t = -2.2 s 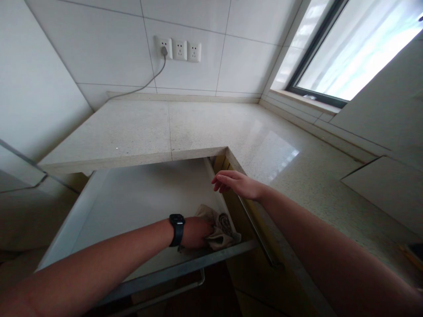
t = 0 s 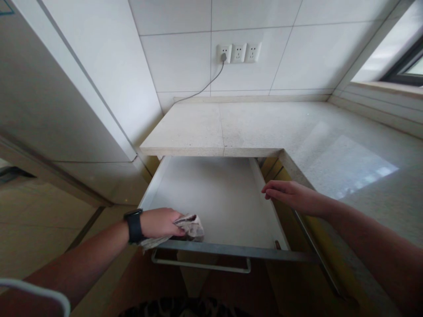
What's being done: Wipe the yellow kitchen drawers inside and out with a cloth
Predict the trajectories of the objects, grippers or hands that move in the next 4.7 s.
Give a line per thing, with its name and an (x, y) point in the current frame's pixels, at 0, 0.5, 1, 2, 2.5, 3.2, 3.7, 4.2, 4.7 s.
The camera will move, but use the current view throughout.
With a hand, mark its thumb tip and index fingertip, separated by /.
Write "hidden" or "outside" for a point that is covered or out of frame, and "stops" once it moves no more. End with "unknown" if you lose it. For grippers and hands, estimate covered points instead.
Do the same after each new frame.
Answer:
beige patterned cloth: (181, 229) (257, 216) (258, 223) (240, 195) (239, 186) (204, 169) (183, 192) (198, 180) (199, 176)
left hand: (187, 235)/(187, 235) (262, 205)/(261, 207) (258, 238)/(265, 228) (193, 260)/(203, 231) (168, 253)/(177, 232) (170, 253)/(170, 237) (173, 254)/(169, 236) (180, 255)/(171, 238) (182, 253)/(174, 240)
right hand: (266, 192)/(263, 196) (270, 189)/(266, 193) (276, 176)/(270, 176) (262, 204)/(255, 190) (229, 195)/(233, 177) (196, 169)/(200, 165) (185, 203)/(176, 195) (192, 199)/(193, 175) (196, 187)/(194, 174)

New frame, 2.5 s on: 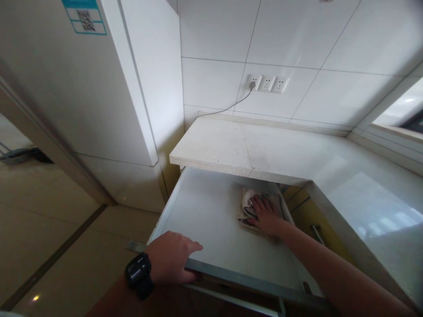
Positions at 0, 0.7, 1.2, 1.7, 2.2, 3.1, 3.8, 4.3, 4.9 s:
beige patterned cloth: (259, 210) (223, 185) (202, 206) (219, 197) (220, 192) (230, 192) (212, 201) (214, 201) (216, 200)
left hand: (197, 277)/(202, 252) (199, 276)/(195, 257) (202, 278)/(194, 255) (210, 281)/(196, 259) (212, 279)/(200, 262) (236, 291)/(229, 269) (235, 290)/(231, 265) stops
right hand: (247, 218)/(252, 199) (215, 184)/(219, 180) (203, 219)/(194, 208) (210, 215)/(212, 190) (214, 203)/(213, 189) (228, 201)/(224, 191) (213, 213)/(209, 203) unknown

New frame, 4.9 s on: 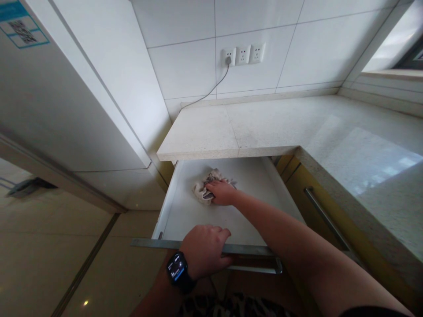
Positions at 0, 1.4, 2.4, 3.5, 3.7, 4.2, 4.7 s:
beige patterned cloth: (211, 187) (249, 170) (212, 202) (209, 199) (218, 187) (246, 175) (218, 186)
right hand: (212, 199)/(208, 191) (243, 176)/(243, 171) (212, 212)/(202, 198) (209, 208)/(199, 196) (216, 192)/(212, 181) (243, 176)/(246, 168) (217, 192)/(213, 179)

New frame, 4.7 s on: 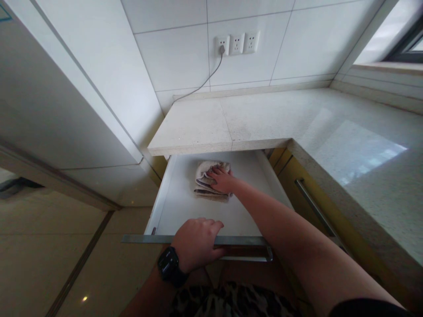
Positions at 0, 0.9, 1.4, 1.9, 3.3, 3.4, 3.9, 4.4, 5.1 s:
beige patterned cloth: (212, 180) (223, 167) (193, 192) (195, 181) (190, 190) (196, 183) (188, 194) (210, 171) (192, 196)
right hand: (211, 186)/(207, 173) (217, 181)/(221, 165) (203, 204)/(188, 194) (201, 190)/(191, 186) (204, 194)/(190, 193) (207, 190)/(194, 186) (203, 197)/(189, 197) (217, 178)/(207, 173) (190, 210)/(193, 198)

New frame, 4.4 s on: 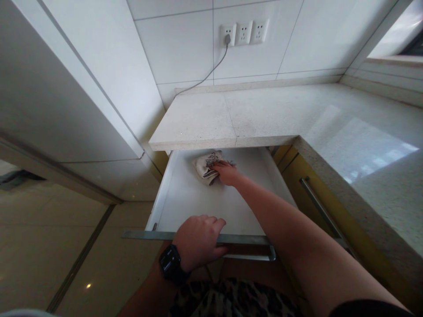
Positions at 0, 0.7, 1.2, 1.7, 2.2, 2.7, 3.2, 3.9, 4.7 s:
beige patterned cloth: (211, 167) (193, 193) (205, 181) (190, 204) (204, 180) (204, 180) (198, 188) (196, 194) (203, 181)
right hand: (219, 175)/(209, 169) (191, 207)/(194, 195) (200, 192)/(199, 175) (196, 213)/(185, 204) (201, 202)/(198, 177) (203, 191)/(199, 179) (203, 196)/(194, 187) (200, 205)/(189, 195) (206, 192)/(198, 181)

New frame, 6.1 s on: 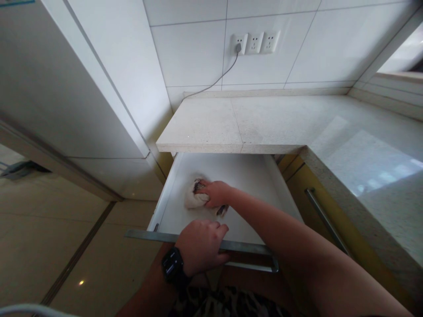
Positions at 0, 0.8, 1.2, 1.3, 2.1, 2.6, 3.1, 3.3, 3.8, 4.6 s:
beige patterned cloth: (202, 195) (241, 170) (242, 172) (237, 177) (218, 198) (225, 195) (212, 198) (218, 205) (205, 211) hidden
right hand: (207, 207)/(195, 194) (238, 173)/(243, 166) (239, 174)/(244, 169) (232, 179)/(239, 175) (216, 204)/(219, 198) (224, 203)/(224, 197) (216, 206)/(209, 198) (219, 211)/(219, 206) (211, 224)/(203, 218) unknown

